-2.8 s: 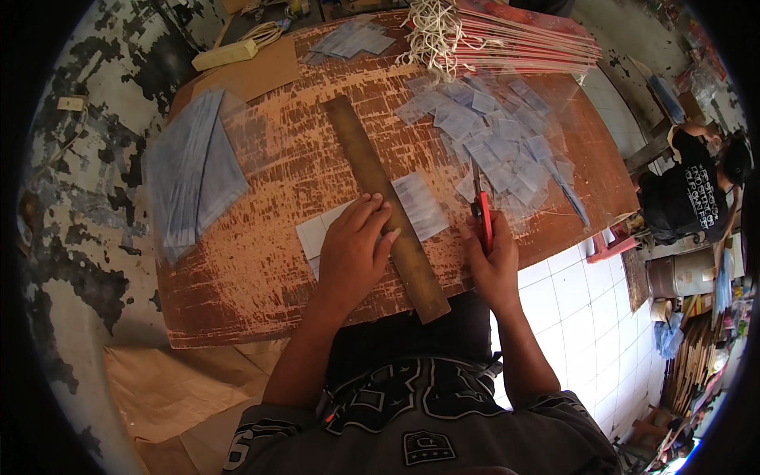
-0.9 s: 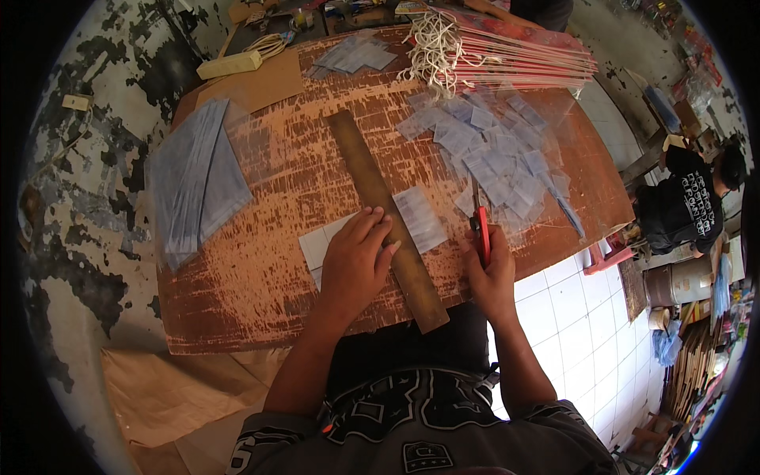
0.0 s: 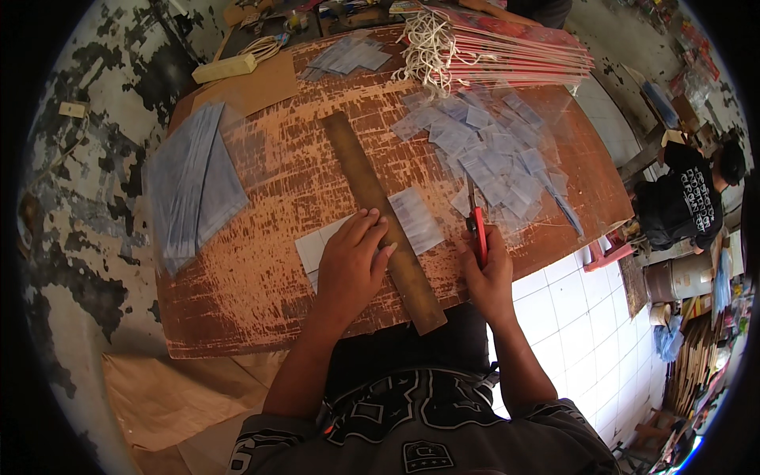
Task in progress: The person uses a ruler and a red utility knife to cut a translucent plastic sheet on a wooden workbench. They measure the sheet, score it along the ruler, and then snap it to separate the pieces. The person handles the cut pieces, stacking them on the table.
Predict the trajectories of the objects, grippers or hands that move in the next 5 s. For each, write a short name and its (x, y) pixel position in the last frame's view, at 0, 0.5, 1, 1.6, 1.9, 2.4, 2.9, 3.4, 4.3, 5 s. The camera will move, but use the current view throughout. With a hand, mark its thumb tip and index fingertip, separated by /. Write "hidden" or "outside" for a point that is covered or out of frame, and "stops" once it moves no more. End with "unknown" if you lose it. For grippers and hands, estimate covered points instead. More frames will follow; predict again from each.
red utility knife: (479, 228) (478, 227) (480, 227) (481, 226) (481, 227) (482, 227) (486, 224) (480, 243) (446, 232) (441, 231)
left hand: (388, 249)/(384, 222) (387, 248)/(384, 222) (389, 249)/(384, 221) (389, 249)/(385, 221) (390, 250)/(385, 221) (392, 251)/(384, 221) (395, 252)/(383, 220) (395, 254)/(384, 221) (395, 251)/(385, 217) (320, 273)/(296, 237)
right hand: (461, 245)/(467, 237) (461, 244)/(469, 234) (461, 246)/(469, 236) (463, 243)/(469, 237) (463, 243)/(471, 236) (463, 245)/(470, 238) (464, 241)/(472, 233) (465, 259)/(470, 247) (441, 242)/(440, 234) (437, 245)/(436, 234)

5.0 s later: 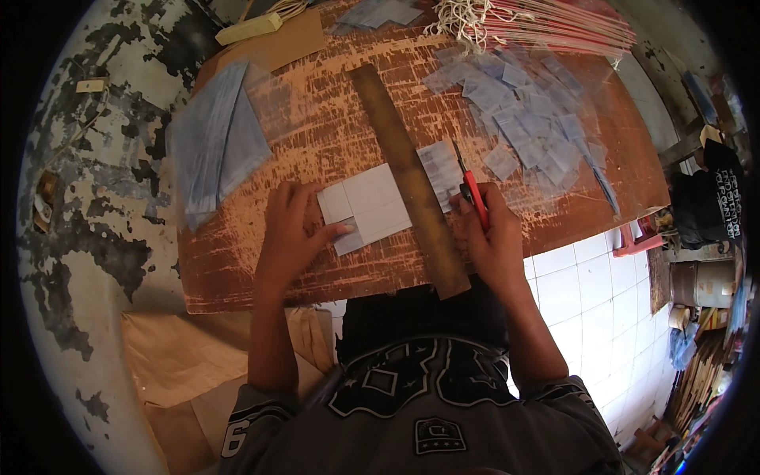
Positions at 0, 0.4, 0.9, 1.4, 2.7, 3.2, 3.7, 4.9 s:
white paper template: (369, 204) (369, 204) (369, 204) (367, 202) (281, 182) (266, 214) (255, 221) (255, 221)
left hand: (343, 228)/(320, 189) (341, 226)/(319, 191) (338, 226)/(319, 190) (327, 198)/(317, 177) (225, 202)/(224, 192) (263, 220)/(250, 208) (420, 226)/(403, 166) (423, 229)/(405, 170)
right hand: (467, 205)/(466, 194) (469, 202)/(467, 194) (469, 202)/(469, 194) (465, 203)/(468, 195) (439, 215)/(466, 196) (449, 211)/(466, 198) (458, 203)/(470, 198) (459, 207)/(470, 196)

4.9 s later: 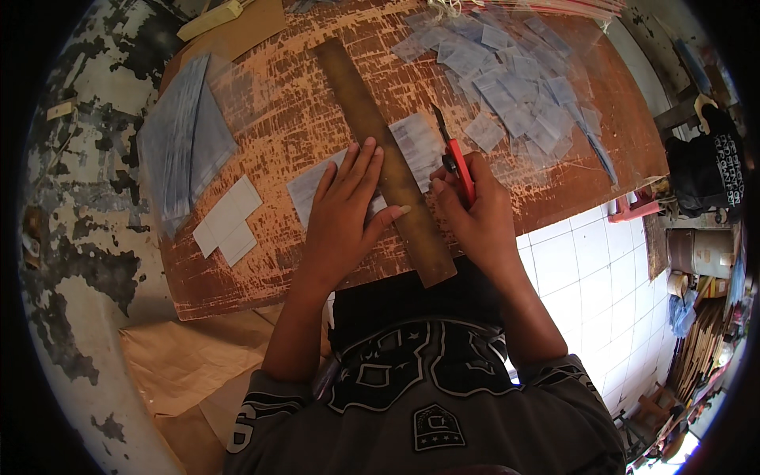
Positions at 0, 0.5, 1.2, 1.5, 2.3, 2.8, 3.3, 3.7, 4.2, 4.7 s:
red utility knife: (457, 162) (456, 161) (454, 163) (455, 164) (455, 164) (452, 160) (462, 162) (483, 178) (458, 183) (499, 125)
right hand: (441, 184)/(452, 171) (441, 183)/(451, 173) (440, 184)/(455, 178) (439, 182)/(455, 178) (438, 184)/(454, 178) (442, 180)/(449, 164) (467, 186)/(472, 142) (483, 200)/(485, 155) (468, 203)/(463, 168) (544, 135)/(534, 124)

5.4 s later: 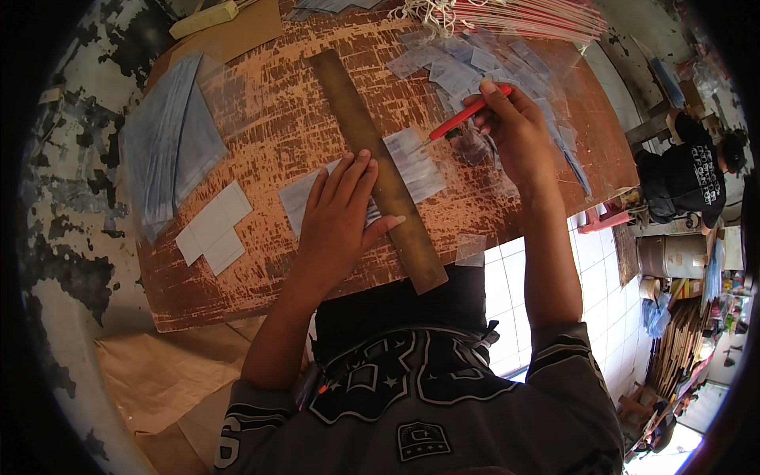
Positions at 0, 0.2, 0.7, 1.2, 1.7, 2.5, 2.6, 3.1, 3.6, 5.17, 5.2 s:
red utility knife: (461, 118) (459, 118) (464, 116) (478, 113) (459, 114) (475, 107) (479, 103) (451, 109) (475, 103) (494, 133) (493, 135)
right hand: (487, 84)/(478, 93) (481, 85)/(476, 94) (485, 85)/(483, 91) (501, 83)/(497, 88) (481, 82)/(476, 90) (501, 73)/(496, 78) (503, 70)/(499, 75) (473, 76)/(469, 82) (497, 72)/(498, 78) (519, 103)/(516, 107) (519, 104)/(515, 107)

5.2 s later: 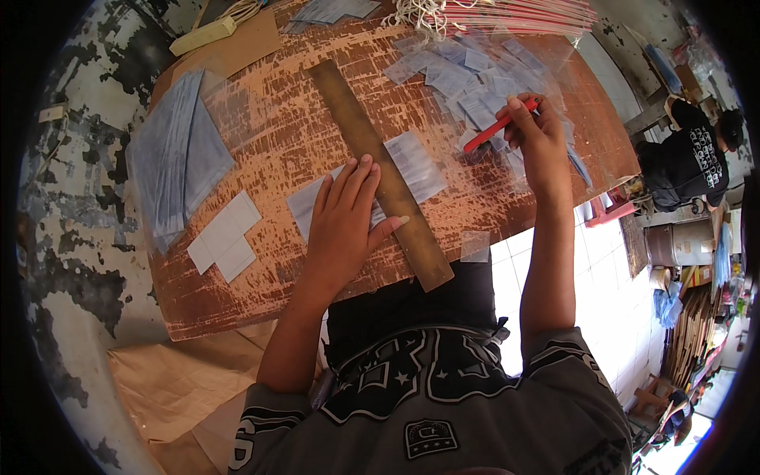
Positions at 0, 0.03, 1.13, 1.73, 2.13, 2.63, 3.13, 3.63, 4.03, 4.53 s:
red utility knife: (490, 131) (489, 133) (555, 131) (565, 152) (542, 166) (530, 179) (504, 187) (468, 191) (407, 160) (398, 163)
right hand: (512, 100)/(510, 104) (512, 101)/(510, 105) (592, 146)/(575, 139) (591, 182)/(571, 155) (545, 192)/(531, 161) (530, 203)/(525, 184) (505, 210)/(507, 177) (473, 220)/(471, 172) (426, 189)/(415, 148) (423, 186)/(405, 155)

